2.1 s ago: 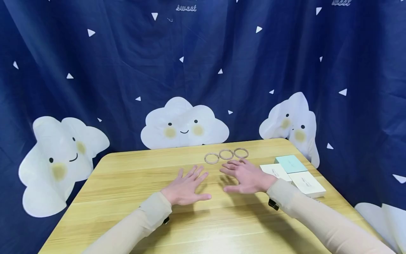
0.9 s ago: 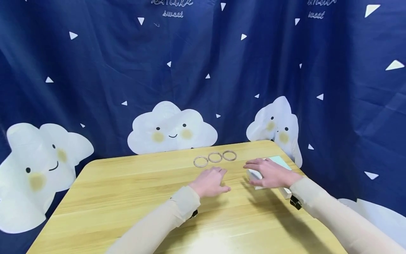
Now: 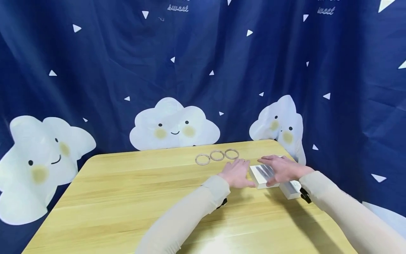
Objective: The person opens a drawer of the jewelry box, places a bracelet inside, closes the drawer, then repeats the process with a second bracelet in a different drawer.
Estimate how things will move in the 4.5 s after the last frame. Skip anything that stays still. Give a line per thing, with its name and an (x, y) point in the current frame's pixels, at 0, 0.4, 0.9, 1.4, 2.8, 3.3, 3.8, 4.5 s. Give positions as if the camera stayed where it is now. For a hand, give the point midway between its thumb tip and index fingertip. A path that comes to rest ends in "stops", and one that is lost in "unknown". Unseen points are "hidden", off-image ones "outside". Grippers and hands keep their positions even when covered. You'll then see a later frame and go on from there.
white jewelry box with sliding drawer: (263, 176) (264, 176) (263, 176) (263, 175) (235, 177) (219, 179) (209, 180) (199, 183)
left hand: (252, 175) (257, 176) (258, 177) (257, 177) (228, 175) (214, 177) (204, 179) (193, 182)
right hand: (262, 174) (264, 174) (264, 174) (263, 174) (233, 174) (219, 177) (209, 178) (198, 182)

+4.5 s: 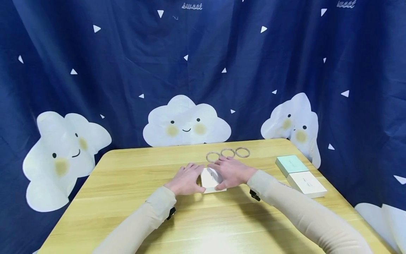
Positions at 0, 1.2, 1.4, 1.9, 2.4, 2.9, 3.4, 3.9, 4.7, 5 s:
left hand: (204, 179) (207, 174) (209, 178) (204, 178) (206, 171) (204, 169) stops

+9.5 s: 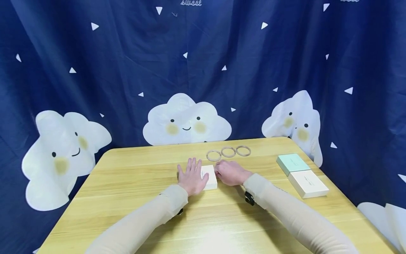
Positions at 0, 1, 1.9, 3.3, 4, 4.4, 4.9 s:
right hand: (217, 177) (220, 177) (223, 176) (229, 175) (232, 175) stops

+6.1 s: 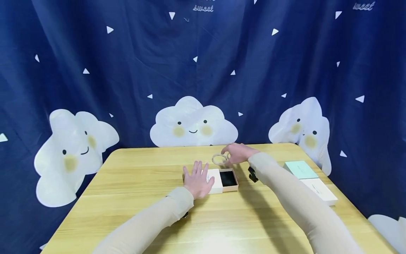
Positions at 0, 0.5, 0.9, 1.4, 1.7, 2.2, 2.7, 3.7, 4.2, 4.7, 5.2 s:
pale bangle bracelet: (219, 159) (219, 159) (219, 159) (219, 159) (219, 159) (219, 159) (219, 158) (220, 160) (224, 161) (227, 165) (230, 168)
right hand: (222, 160) (220, 158) (217, 160) (215, 160) (215, 161) (216, 160) (216, 160) (217, 158) (220, 159) (223, 164) (227, 169)

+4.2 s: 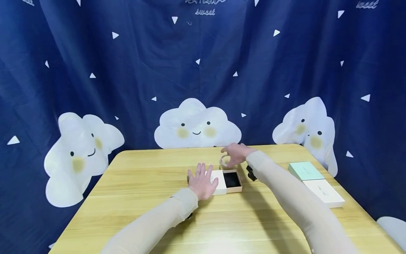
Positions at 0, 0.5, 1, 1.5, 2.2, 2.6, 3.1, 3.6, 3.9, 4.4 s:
pale bangle bracelet: (227, 162) (230, 165) (233, 169) (234, 171) (233, 175) (231, 177) stops
right hand: (223, 160) (226, 165) (230, 169) (231, 172) (229, 173) (228, 176) (225, 177) stops

